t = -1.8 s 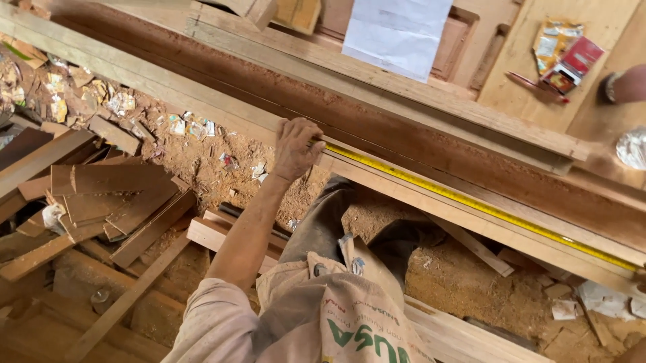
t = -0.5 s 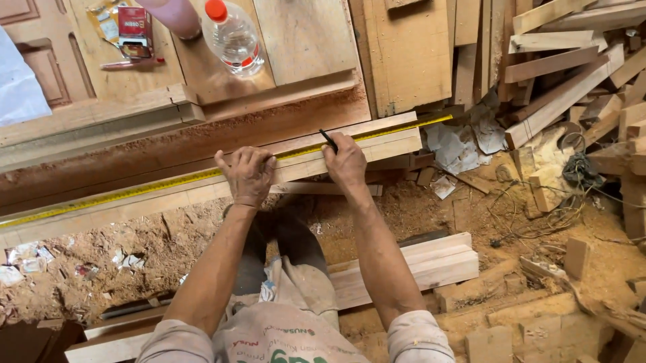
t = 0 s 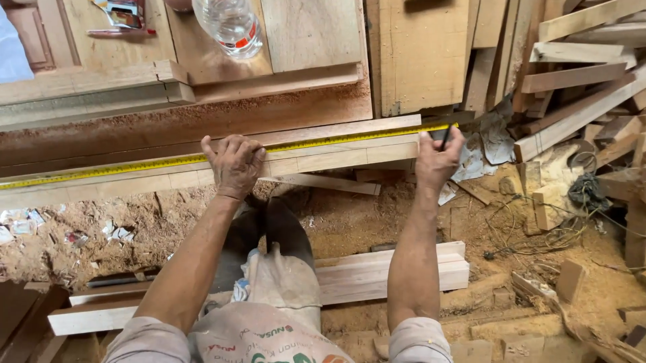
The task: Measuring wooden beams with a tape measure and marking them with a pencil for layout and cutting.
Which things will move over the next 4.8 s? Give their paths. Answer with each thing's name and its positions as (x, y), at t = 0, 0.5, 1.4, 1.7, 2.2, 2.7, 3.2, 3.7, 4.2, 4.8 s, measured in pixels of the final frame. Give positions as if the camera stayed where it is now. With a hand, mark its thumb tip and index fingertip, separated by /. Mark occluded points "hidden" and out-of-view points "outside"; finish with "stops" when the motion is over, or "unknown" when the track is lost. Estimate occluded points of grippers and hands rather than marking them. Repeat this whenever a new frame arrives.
yellow measuring tape blade: (192, 159) (202, 157) (210, 153) (212, 153) (217, 151) (220, 150) (213, 153) (205, 157) (192, 161) (177, 152)
black pencil: (445, 137) (444, 136) (443, 136) (443, 138) (444, 138) (443, 138) (445, 137) (443, 137) (426, 175) (417, 224)
right hand: (423, 133)/(448, 127) (423, 128)/(436, 128) (427, 131)/(434, 128) (427, 132)/(432, 129) (426, 129)/(433, 126) (426, 130)/(432, 127) (427, 129)/(434, 127) (425, 128)/(431, 130) (409, 168)/(417, 168) (322, 314)/(321, 316)

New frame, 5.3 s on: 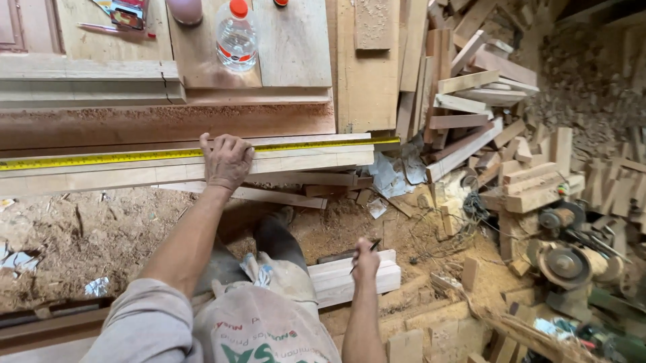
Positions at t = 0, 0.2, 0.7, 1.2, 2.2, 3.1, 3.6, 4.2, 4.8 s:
yellow measuring tape blade: (177, 154) (185, 155) (207, 152) (263, 149) (273, 145) (279, 145) (275, 148) stops
black pencil: (367, 252) (393, 195) (396, 152) (398, 152) (387, 150) (394, 145) (392, 155) stops
right hand: (359, 240)/(358, 244) (385, 184)/(381, 189) (391, 143)/(388, 149) (390, 142)/(392, 148) (373, 148)/(374, 144) (387, 140)/(382, 141) (382, 147)/(381, 150) stops

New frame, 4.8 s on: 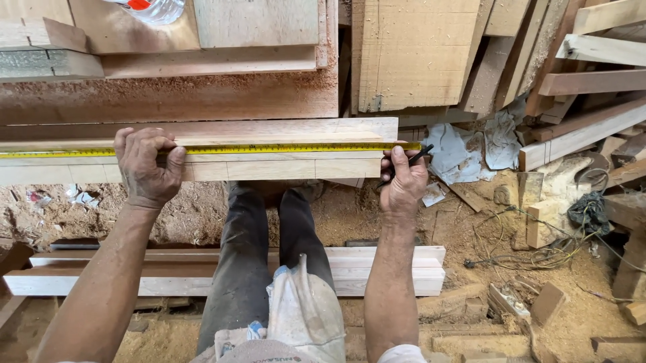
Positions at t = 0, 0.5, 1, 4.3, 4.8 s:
yellow measuring tape blade: (202, 150) (202, 151) (203, 151) (83, 149) outside
black pencil: (415, 158) (415, 159) (415, 160) hidden outside
left hand: (182, 147)/(171, 147) (179, 146)/(170, 146) (180, 147)/(171, 146) outside outside

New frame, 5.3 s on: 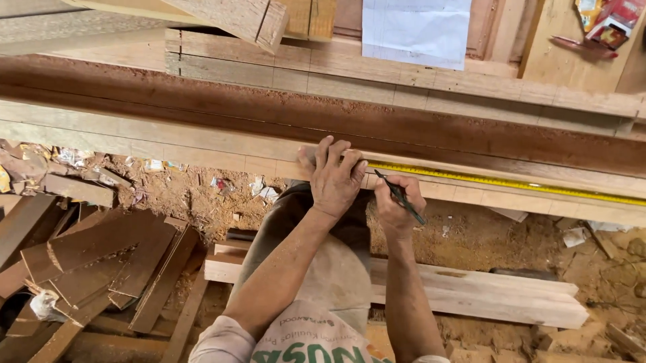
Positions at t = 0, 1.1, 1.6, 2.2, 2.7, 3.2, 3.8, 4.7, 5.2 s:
yellow measuring tape blade: (510, 184) (486, 171) (486, 173) (490, 173) (488, 173) (488, 173) (489, 173) (502, 178) (477, 208)
black pencil: (401, 198) (393, 199) (392, 199) (392, 199) (392, 199) (392, 200) (393, 200) (404, 198) (428, 202)
left hand: (367, 162)/(357, 159) (363, 159)/(357, 159) (364, 158)/(358, 159) (364, 159)/(358, 158) (364, 159)/(357, 158) (364, 159)/(357, 158) (364, 159)/(358, 158) (366, 159)/(357, 159) (273, 180)/(264, 181)
right hand: (381, 178)/(390, 180) (381, 180)/(386, 185) (381, 179)/(386, 183) (380, 178)/(385, 183) (382, 178)/(386, 183) (382, 179)/(386, 183) (380, 177)/(385, 182) (391, 176)/(393, 179) (420, 198)/(428, 187)

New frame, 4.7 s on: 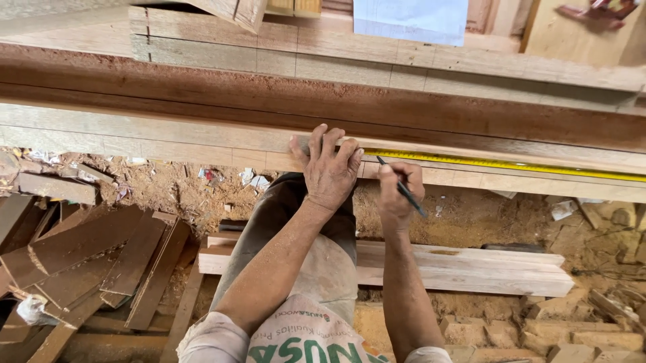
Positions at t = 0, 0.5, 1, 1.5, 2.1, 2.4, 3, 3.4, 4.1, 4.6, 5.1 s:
yellow measuring tape blade: (505, 165) (480, 197) (330, 199) (183, 162) (40, 148) outside outside outside outside outside outside
black pencil: (402, 188) (427, 191) (370, 190) (231, 157) (75, 147) (35, 137) (41, 119) (18, 114) (26, 110) (36, 111) (43, 112)
left hand: (362, 149)/(353, 149) (264, 174)/(254, 176) (143, 210)/(138, 208) outside outside outside outside outside outside outside outside
right hand: (389, 166)/(390, 168) (419, 188)/(427, 177) (363, 190)/(368, 179) (225, 158)/(232, 148) (58, 151)/(83, 144) (13, 135)/(53, 130) (24, 116)/(51, 112) (9, 114)/(23, 109) (20, 108)/(28, 105) (28, 110)/(37, 106) (35, 112)/(43, 108)

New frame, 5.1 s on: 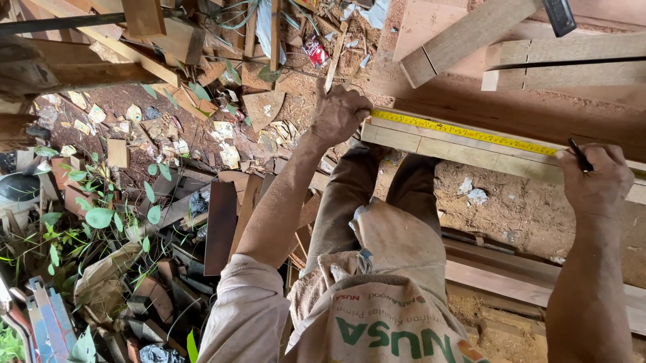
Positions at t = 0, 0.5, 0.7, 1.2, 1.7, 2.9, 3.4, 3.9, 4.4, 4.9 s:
yellow measuring tape blade: (525, 146) (526, 146) (527, 148) (541, 150) (594, 165) (639, 178) outside outside outside outside
black pencil: (579, 155) (578, 154) (578, 154) (580, 159) (618, 167) outside outside outside outside outside
right hand: (558, 151)/(575, 150) (559, 151)/(576, 151) (560, 151)/(575, 150) (565, 156)/(574, 150) (611, 165)/(616, 163) outside outside outside outside outside

